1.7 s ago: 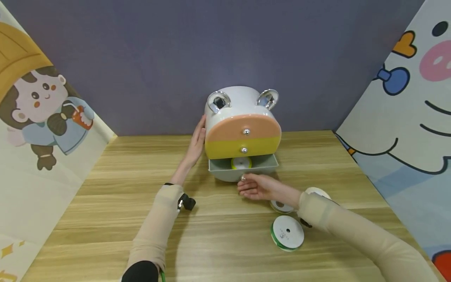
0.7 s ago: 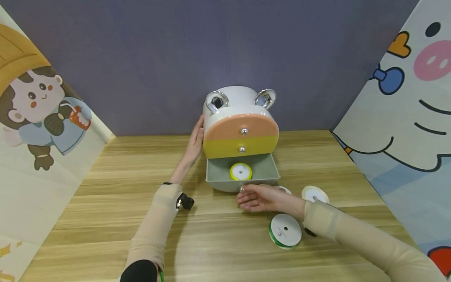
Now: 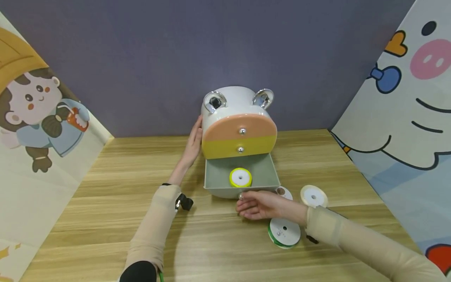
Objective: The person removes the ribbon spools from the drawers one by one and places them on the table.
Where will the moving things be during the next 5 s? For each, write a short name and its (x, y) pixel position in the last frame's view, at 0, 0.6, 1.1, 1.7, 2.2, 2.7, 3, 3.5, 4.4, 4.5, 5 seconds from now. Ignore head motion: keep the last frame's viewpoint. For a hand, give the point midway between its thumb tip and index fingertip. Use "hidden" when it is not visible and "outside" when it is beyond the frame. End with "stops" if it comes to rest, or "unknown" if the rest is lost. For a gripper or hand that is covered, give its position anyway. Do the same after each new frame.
yellow ribbon spool: (240, 178) (240, 178) (240, 178) (240, 178) (239, 180) (240, 180) (239, 179) (240, 180) (253, 172) (258, 173) (292, 187)
right hand: (241, 201) (240, 206) (242, 184) (241, 175) (242, 179) (241, 181) (242, 181) (241, 181) (256, 174) (261, 175) (291, 188)

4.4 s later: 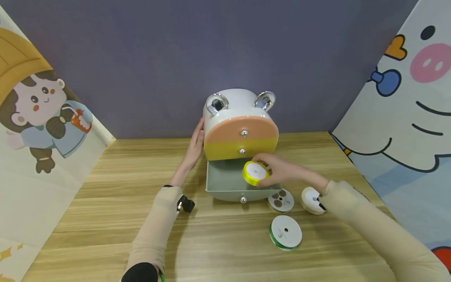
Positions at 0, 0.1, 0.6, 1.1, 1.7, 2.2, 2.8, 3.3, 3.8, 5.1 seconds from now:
yellow ribbon spool: (256, 173) (261, 174) (294, 188) (322, 203) (328, 226) (327, 233) (324, 233) stops
right hand: (258, 176) (263, 177) (293, 190) (319, 205) (325, 229) (324, 236) (322, 237) (323, 233) (290, 215) (241, 206)

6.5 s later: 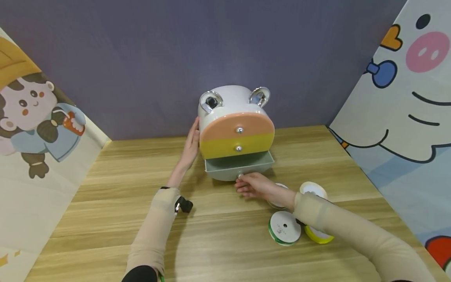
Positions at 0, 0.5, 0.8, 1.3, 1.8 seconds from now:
right hand: (240, 181) (238, 175) (237, 171) stops

